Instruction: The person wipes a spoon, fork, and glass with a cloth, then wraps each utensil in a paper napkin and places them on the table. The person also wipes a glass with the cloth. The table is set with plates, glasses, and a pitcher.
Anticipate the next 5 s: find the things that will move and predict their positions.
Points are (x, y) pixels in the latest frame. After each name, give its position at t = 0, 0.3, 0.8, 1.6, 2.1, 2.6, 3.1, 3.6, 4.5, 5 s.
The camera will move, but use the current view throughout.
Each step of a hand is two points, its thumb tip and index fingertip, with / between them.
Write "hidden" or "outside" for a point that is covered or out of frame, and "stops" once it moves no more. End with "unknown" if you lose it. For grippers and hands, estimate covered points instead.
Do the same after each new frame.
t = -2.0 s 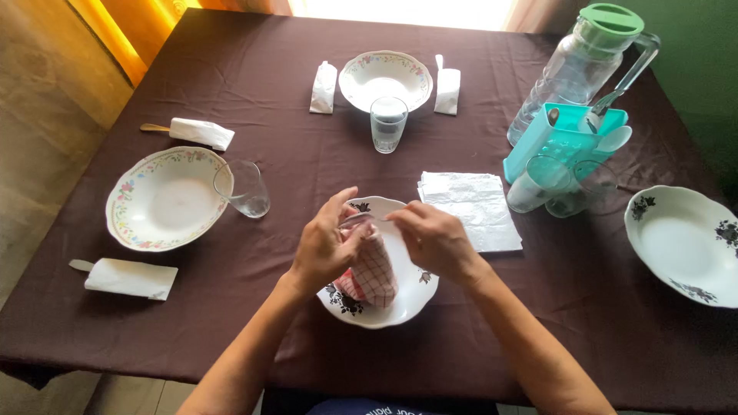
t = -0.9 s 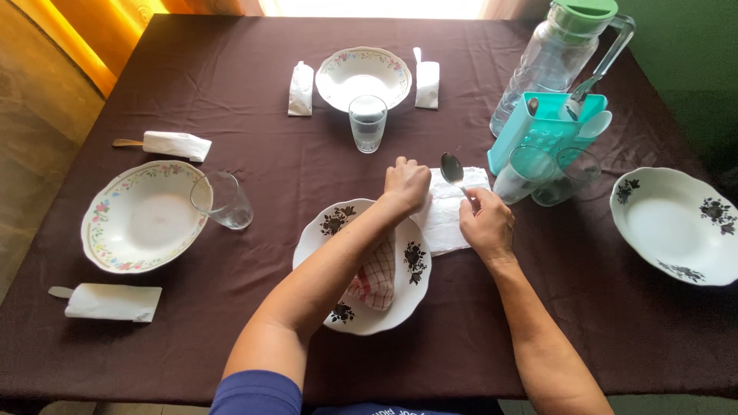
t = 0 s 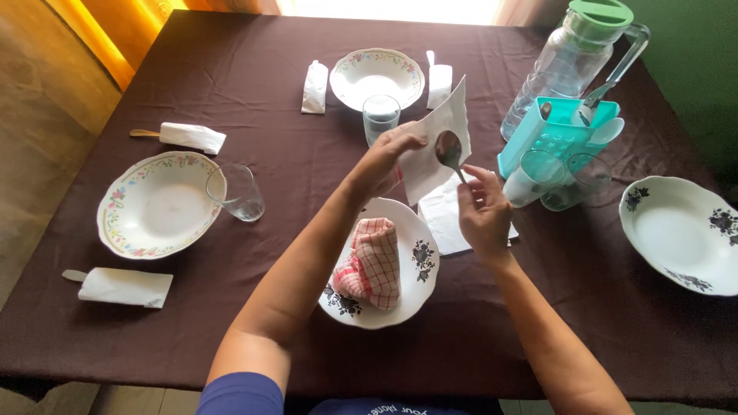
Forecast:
metal spoon: (459, 171) (415, 155) (370, 170) (374, 172) (378, 187) (377, 196) (379, 207) (390, 213) (397, 214) (400, 215)
white paper napkin: (434, 148) (386, 140) (334, 156) (335, 149) (355, 147) (351, 148) (353, 155) (357, 159) (356, 173) (356, 188)
left hand: (425, 145)/(431, 127) (333, 108)/(389, 117) (335, 170)/(348, 161) (333, 159)/(334, 153) (347, 157)/(356, 149) (350, 151)/(351, 148) (350, 155)/(350, 152) (359, 156)/(356, 152) (353, 172)/(346, 162) (345, 183)/(339, 176)
right hand: (463, 182)/(465, 168) (419, 167)/(417, 149) (377, 187)/(374, 165) (378, 189)/(377, 164) (377, 195)/(370, 169) (372, 193)/(375, 176) (374, 192)/(406, 155) (372, 194)/(378, 178) (385, 203)/(386, 191) (390, 192)/(380, 185)

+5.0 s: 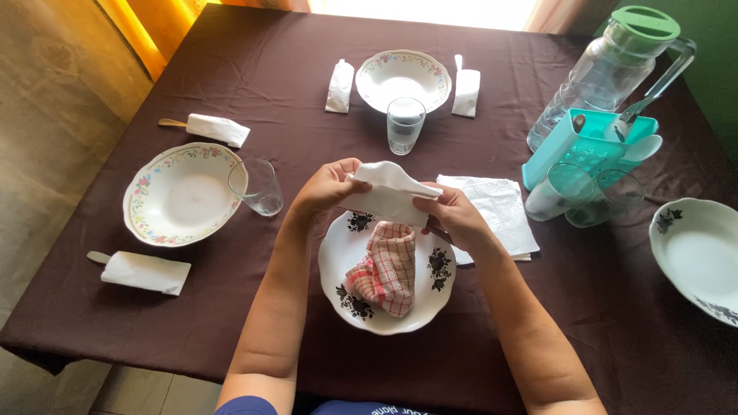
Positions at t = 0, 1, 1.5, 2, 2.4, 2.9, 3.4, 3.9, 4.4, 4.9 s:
metal spoon: (424, 220) (407, 207) (380, 231) (378, 236) (375, 233) (374, 238) stops
white paper napkin: (390, 193) (378, 159) (393, 179) (398, 188) (400, 187) (400, 191) (402, 192) (402, 195) (400, 193) (394, 204)
left hand: (371, 185)/(365, 178) (380, 158)/(381, 156) (398, 174)/(396, 168) (406, 176)/(402, 179) (401, 165)/(402, 174) (405, 175)/(403, 179) (406, 173)/(408, 172) (410, 178)/(410, 175) (401, 174)/(402, 172) (391, 177)/(394, 174)
right hand: (416, 197)/(406, 189) (415, 206)/(404, 175) (388, 200)/(394, 175) (410, 184)/(410, 167) (411, 178)/(410, 173) (415, 168)/(414, 174) (418, 169)/(422, 145) (419, 170)/(425, 166) (405, 180)/(410, 175) (414, 187)/(405, 177)

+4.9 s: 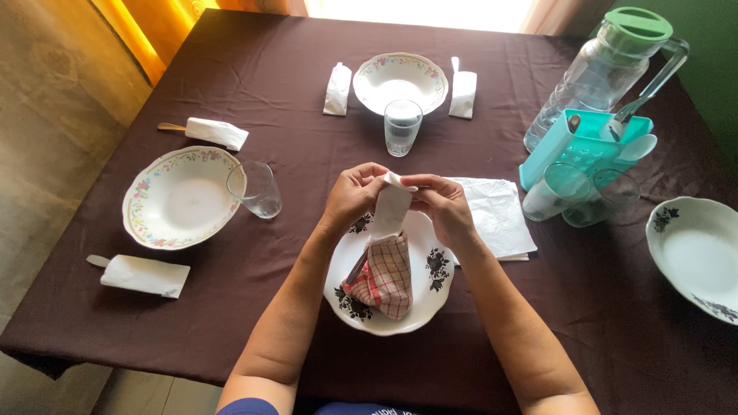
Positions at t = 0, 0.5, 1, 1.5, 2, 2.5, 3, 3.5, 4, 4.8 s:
metal spoon: (370, 242) (368, 245) (369, 243) (378, 216) (376, 216) (425, 134) (419, 138) (414, 147) (446, 158) (425, 151)
white paper napkin: (392, 205) (390, 206) (390, 205) (372, 174) (377, 181) (425, 168) (420, 179) (417, 185) (426, 190) (413, 189)
left hand: (389, 178)/(392, 176) (395, 184)/(390, 189) (396, 191)/(392, 189) (363, 154)/(350, 139) (367, 167)/(368, 160) (407, 179)/(399, 203) (415, 204)/(414, 194) (414, 204)/(413, 200) (415, 211)/(412, 205) (404, 178)/(411, 186)
right hand: (412, 188)/(403, 179) (398, 189)/(399, 173) (407, 180)/(404, 181) (389, 203)/(387, 181) (382, 205)/(393, 161) (419, 180)/(412, 176) (419, 178)/(421, 169) (446, 165)/(433, 156) (446, 163)/(441, 158) (421, 185)/(422, 165)

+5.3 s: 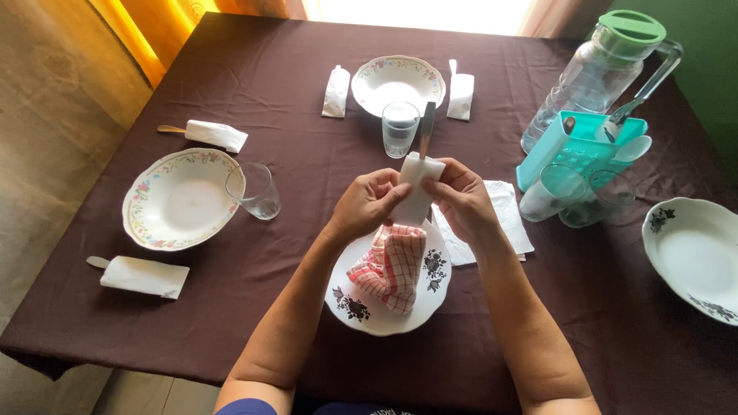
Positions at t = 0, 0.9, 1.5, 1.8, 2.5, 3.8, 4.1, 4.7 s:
metal spoon: (423, 151) (435, 159) (424, 149) (424, 147) (447, 141) (681, 212) (718, 225) outside
white paper napkin: (416, 188) (415, 194) (412, 182) (413, 178) (431, 177) (632, 228) (663, 238) (719, 231)
left hand: (411, 187)/(409, 193) (413, 197)/(409, 202) (406, 187)/(406, 189) (402, 182)/(401, 181) (414, 203)/(415, 199) (591, 237)/(590, 226) (615, 246)/(605, 226) (667, 243)/(672, 231)
right hand: (426, 182)/(424, 164) (435, 168)/(425, 173) (406, 188)/(404, 175) (406, 187)/(405, 177) (431, 177)/(428, 172) (642, 226)/(650, 233) (675, 239)/(681, 246) (721, 230)/(729, 237)

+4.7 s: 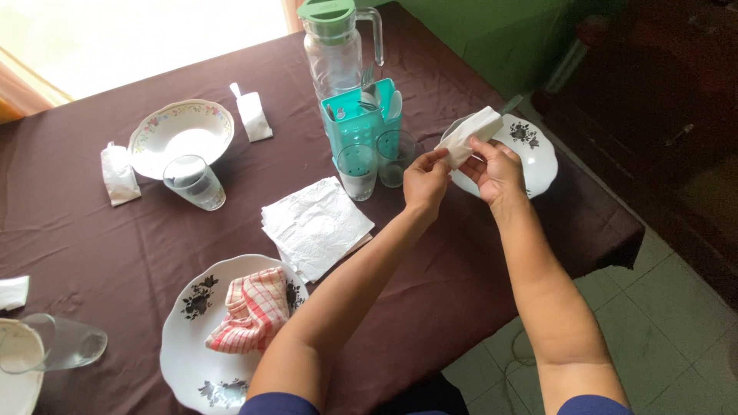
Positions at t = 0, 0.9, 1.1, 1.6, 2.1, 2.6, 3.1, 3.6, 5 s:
metal spoon: (495, 116) (483, 94) (475, 92) (458, 94) (454, 102) (453, 105) (455, 107) hidden (449, 104)
white paper napkin: (469, 136) (459, 106) (452, 104) (436, 108) (426, 120) (431, 120) (430, 119) hidden (438, 112)
left hand: (445, 164)/(445, 152) (436, 116)/(448, 127) (427, 109)/(440, 121) (418, 107)/(425, 119) (418, 101)/(402, 128) (421, 113)/(426, 142) (434, 106)/(431, 119) (448, 91)/(452, 87) (329, 93)/(297, 97)
right hand: (470, 135)/(478, 136) (459, 105)/(468, 110) (449, 104)/(462, 108) (439, 109)/(442, 106) (442, 114)/(433, 107) (449, 111)/(443, 115) (454, 105)/(442, 109) (471, 78)/(443, 80) (360, 78)/(360, 76)

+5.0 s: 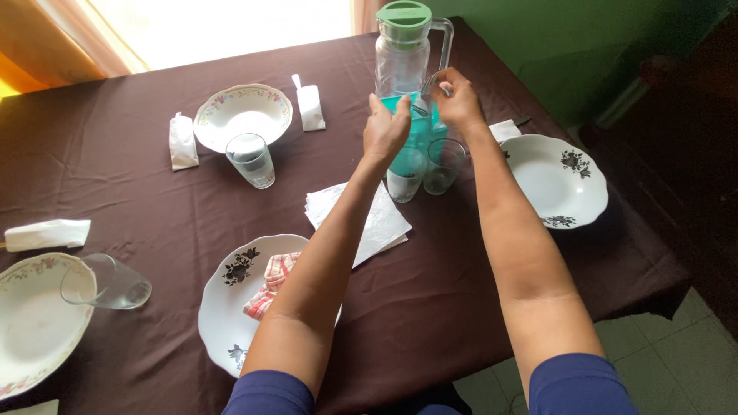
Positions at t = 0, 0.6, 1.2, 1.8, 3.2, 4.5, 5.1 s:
metal fork: (429, 92) (428, 74) (302, 83) (224, 221) (250, 280) (248, 293) (248, 298)
red and white checkered cloth: (273, 284) (273, 284) (273, 284) (288, 303) (277, 268) (281, 259) (287, 260)
left hand: (404, 96)/(368, 96) (408, 92)/(378, 73) (310, 123)/(325, 127) (232, 255)/(246, 250) (251, 285)/(261, 273) (258, 296)/(260, 289) (261, 298)/(260, 289)
right hand: (432, 87)/(433, 85) (432, 32)/(435, 39) (362, 62)/(359, 41) (275, 316)/(271, 294) (257, 237)/(259, 248) (269, 239)/(275, 233) (284, 228)/(282, 228)

